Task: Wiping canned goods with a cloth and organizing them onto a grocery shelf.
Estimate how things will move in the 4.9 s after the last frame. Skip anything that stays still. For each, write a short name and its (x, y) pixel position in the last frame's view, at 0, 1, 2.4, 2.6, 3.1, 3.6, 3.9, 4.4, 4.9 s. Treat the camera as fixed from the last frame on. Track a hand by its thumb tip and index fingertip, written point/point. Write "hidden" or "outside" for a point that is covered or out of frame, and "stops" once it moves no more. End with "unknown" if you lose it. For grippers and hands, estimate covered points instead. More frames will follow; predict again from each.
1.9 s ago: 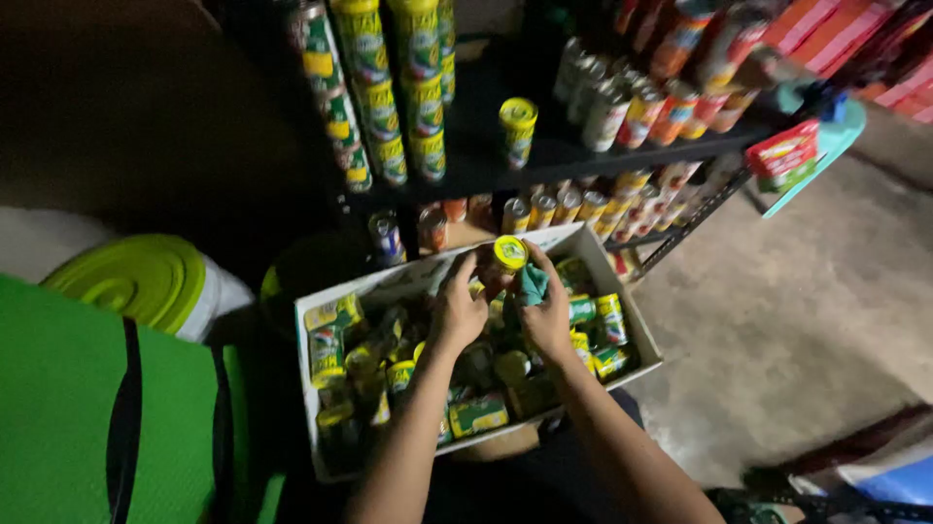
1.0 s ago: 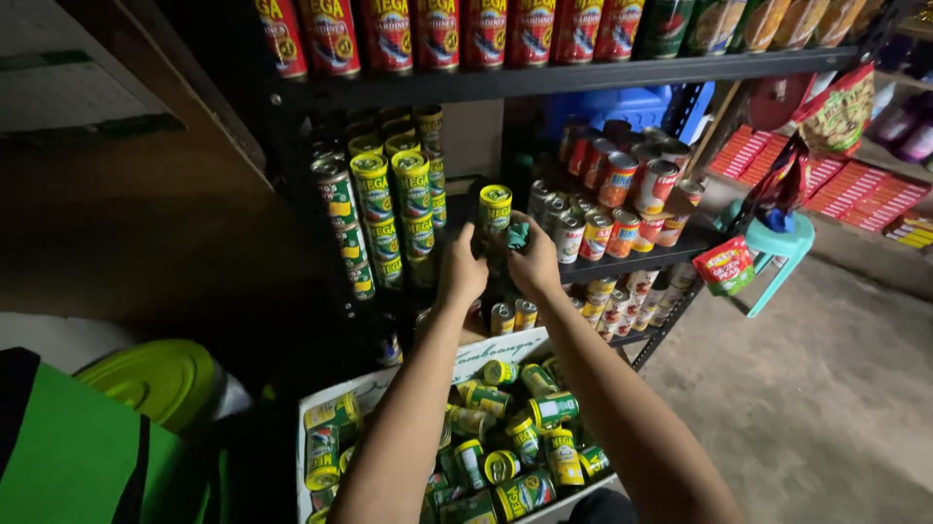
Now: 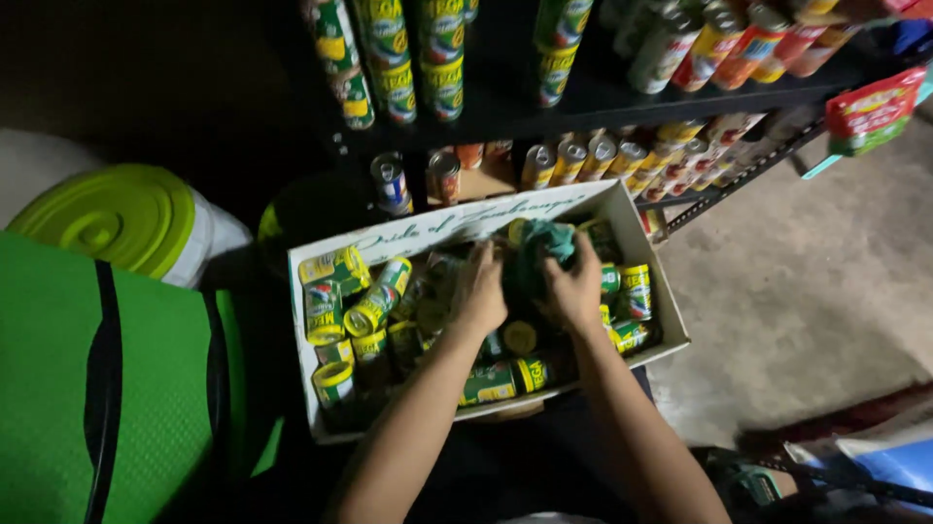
teal cloth: (542, 250) (476, 299) (474, 306) (510, 254) (513, 257) (504, 271) (515, 264) (514, 265) (497, 289)
green and yellow sardine can: (503, 265) (476, 256) (477, 258) (475, 268) (479, 271) (476, 266) (478, 278) (479, 276) (470, 252)
left hand: (492, 293)/(503, 256) (461, 227)/(480, 234) (463, 238)/(465, 244) (469, 238)/(475, 245) (479, 235)/(481, 241) (462, 230)/(487, 239) (490, 245)/(492, 244) (482, 240)/(477, 241) (466, 217)/(461, 232)
right hand: (547, 265)/(562, 236) (481, 319)/(474, 275) (477, 323)/(467, 278) (506, 280)/(520, 233) (509, 285)/(521, 240) (505, 298)/(512, 249) (511, 288)/(525, 242) (514, 289)/(524, 241) (506, 310)/(499, 271)

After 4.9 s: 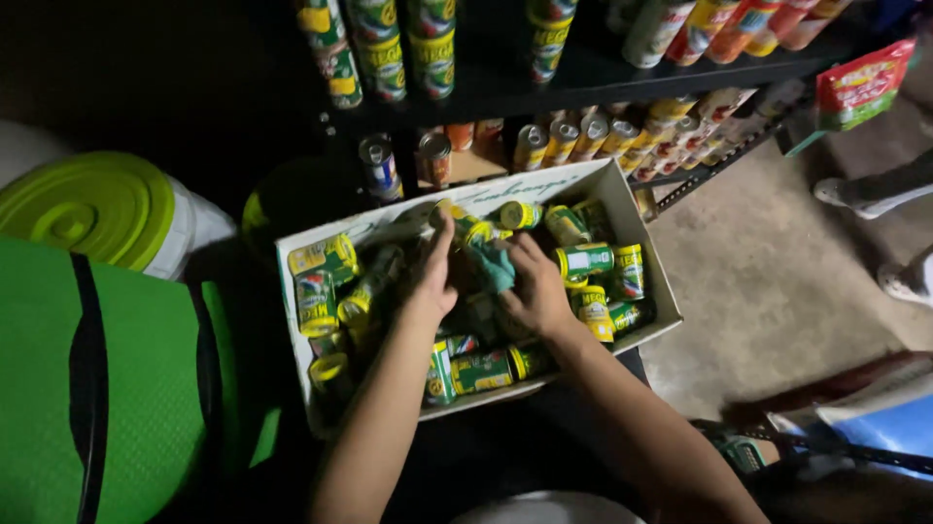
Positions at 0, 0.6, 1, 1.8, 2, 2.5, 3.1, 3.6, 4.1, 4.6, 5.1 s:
teal cloth: (493, 266) (509, 254) (517, 251) (511, 254) (516, 254) (517, 253) (521, 243) (485, 265) (505, 251) (509, 255) (534, 239)
green and yellow sardine can: (464, 229) (466, 231) (475, 223) (466, 225) (466, 230) (468, 232) (456, 222) (468, 233) (475, 243) (456, 220) (484, 222)
left hand: (459, 193)/(453, 208) (471, 203)/(459, 215) (481, 202)/(472, 211) (469, 219)/(464, 223) (472, 218)/(460, 226) (467, 207)/(446, 230) (492, 229)/(456, 196) (477, 237)/(475, 210) (490, 257)/(492, 223) (481, 228)/(454, 207) (503, 233)/(465, 225)
right hand: (502, 287)/(494, 248) (514, 265)/(515, 229) (520, 266)/(517, 226) (513, 276)/(512, 254) (515, 280)/(512, 243) (515, 271)/(515, 249) (522, 265)/(527, 232) (493, 278)/(485, 243) (510, 278)/(517, 243) (511, 263)/(510, 236) (507, 234)/(524, 208)

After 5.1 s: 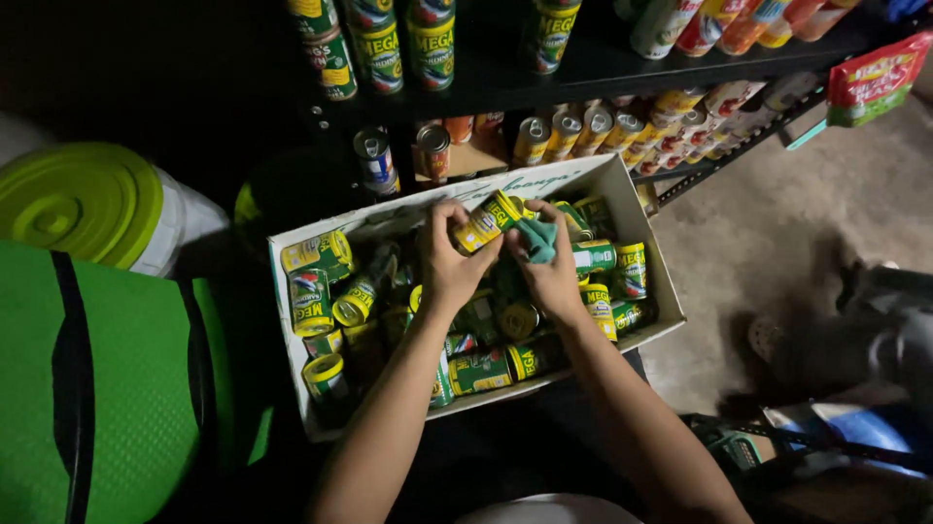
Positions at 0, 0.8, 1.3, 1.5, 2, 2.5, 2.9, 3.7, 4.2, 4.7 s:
teal cloth: (536, 240) (551, 226) outside outside outside (569, 40) outside (580, 2) (599, 196) (546, 219)
green and yellow sardine can: (557, 7) (557, 7) hidden hidden hidden outside outside outside outside hidden
green and yellow sardine can: (550, 44) (550, 44) (550, 44) (550, 44) (550, 44) (535, 42) outside outside stops
green and yellow sardine can: (485, 223) (514, 195) outside outside outside outside outside outside hidden hidden
left hand: (505, 233)/(466, 225) (526, 228)/(489, 190) outside outside outside (505, 150)/(525, 97) (559, 168)/(583, 97) (569, 182)/(592, 123) (530, 301)/(508, 296) (484, 223)/(462, 203)
right hand: (508, 235)/(527, 208) (511, 229)/(530, 194) outside outside outside (556, 71)/(567, 9) (517, 5)/outside (566, 14)/outside (614, 193)/(621, 182) (556, 238)/(566, 204)

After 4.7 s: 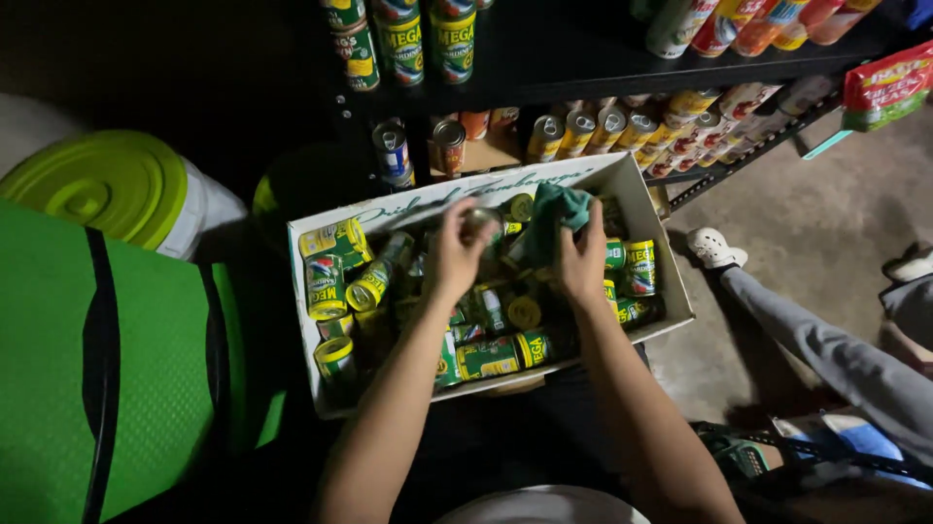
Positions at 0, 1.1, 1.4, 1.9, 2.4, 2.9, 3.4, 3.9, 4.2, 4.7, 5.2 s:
teal cloth: (554, 217) (474, 277) (500, 251) (494, 263) (478, 286) (470, 295) (475, 284) (489, 267) (480, 287) (522, 245) (495, 271)
green and yellow sardine can: (480, 227) (473, 244) (473, 255) (468, 262) (481, 246) (479, 243) (480, 246) (473, 248) (474, 242) (468, 240) (469, 237)
left hand: (496, 218)/(477, 201) (458, 220)/(461, 233) (480, 226)/(463, 223) (445, 243)/(454, 253) (462, 220)/(444, 229) (461, 225)/(470, 228) (464, 227)/(469, 230) (469, 223)/(453, 234) (479, 205)/(457, 227) (460, 221)/(480, 224) (466, 223)/(458, 235)
right hand: (563, 234)/(573, 202) (481, 299)/(471, 255) (504, 277)/(504, 228) (494, 281)/(497, 240) (488, 307)/(484, 264) (478, 317)/(469, 266) (486, 305)/(482, 258) (495, 292)/(500, 235) (488, 312)/(480, 269) (515, 250)/(519, 225) (494, 293)/(489, 249)

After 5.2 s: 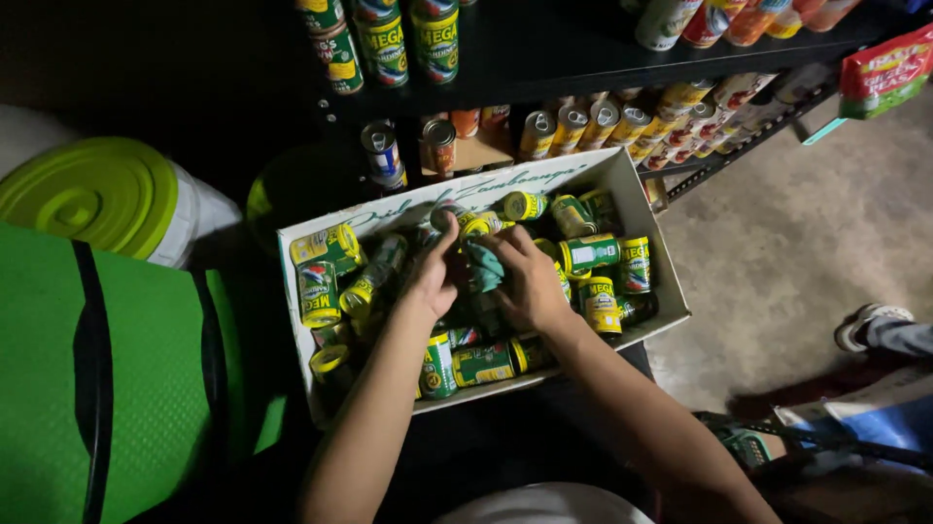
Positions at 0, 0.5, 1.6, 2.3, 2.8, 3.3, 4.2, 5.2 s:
teal cloth: (484, 263) (507, 247) (508, 247) (512, 238) (513, 250) (513, 240) (534, 220) (618, 101)
green and yellow sardine can: (458, 229) (464, 224) (472, 236) (476, 227) (459, 232) (477, 212) (501, 196) (530, 35)
left hand: (454, 215)/(447, 227) (460, 214)/(486, 227) (489, 241)/(490, 211) (478, 250)/(473, 211) (483, 250)/(457, 224) (489, 228)/(463, 224) (495, 218)/(475, 184) (532, 130)/(538, 70)
right hand: (484, 286)/(477, 242) (503, 265)/(510, 228) (512, 251)/(511, 227) (490, 269)/(498, 238) (496, 259)/(499, 228) (502, 246)/(503, 210) (504, 233)/(516, 188) (584, 103)/(613, 68)

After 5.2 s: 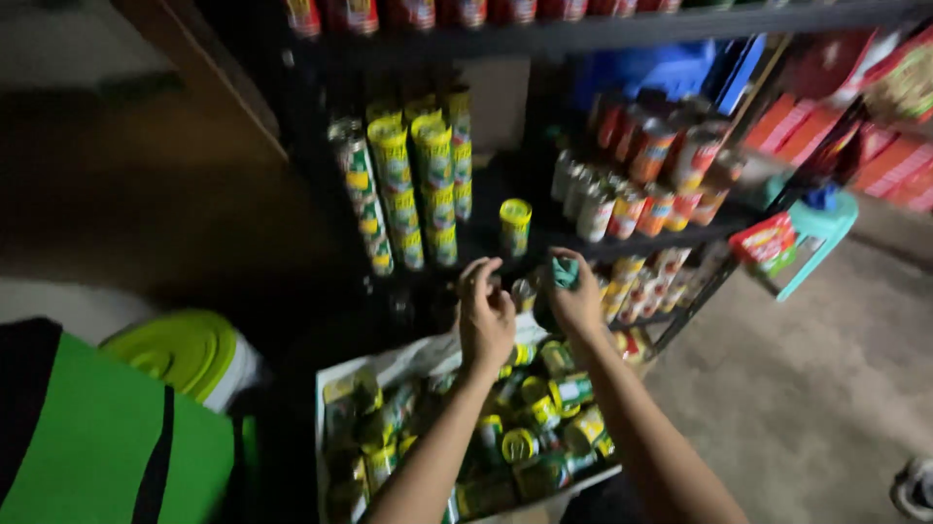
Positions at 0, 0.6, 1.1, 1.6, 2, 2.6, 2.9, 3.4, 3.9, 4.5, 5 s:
teal cloth: (561, 274) (550, 384) (543, 384) (506, 357) (467, 375) (466, 379) (466, 387) (469, 378) (472, 373) (460, 395) (465, 391)
green and yellow sardine can: hidden hidden (513, 355) (467, 354) (469, 354) (466, 362) (468, 369) (465, 368) (465, 369) (453, 364) (458, 365)
left hand: (502, 293)/(499, 260) (525, 400)/(529, 383) (510, 369)/(500, 375) (455, 343)/(453, 344) (468, 347)/(476, 358) (458, 357)/(471, 364) (454, 363)/(467, 367) (456, 369)/(468, 371) (450, 368)/(467, 373) (439, 336)/(451, 371) (436, 343)/(455, 379)
right hand: (539, 277)/(553, 255) (559, 397)/(556, 362) (531, 345)/(534, 361) (523, 333)/(525, 313) (474, 396)/(468, 362) (476, 393)/(469, 360) (472, 401)/(466, 369) (471, 388)/(474, 369) (473, 382)/(477, 366) (465, 405)/(460, 387) (473, 402)/(465, 380)

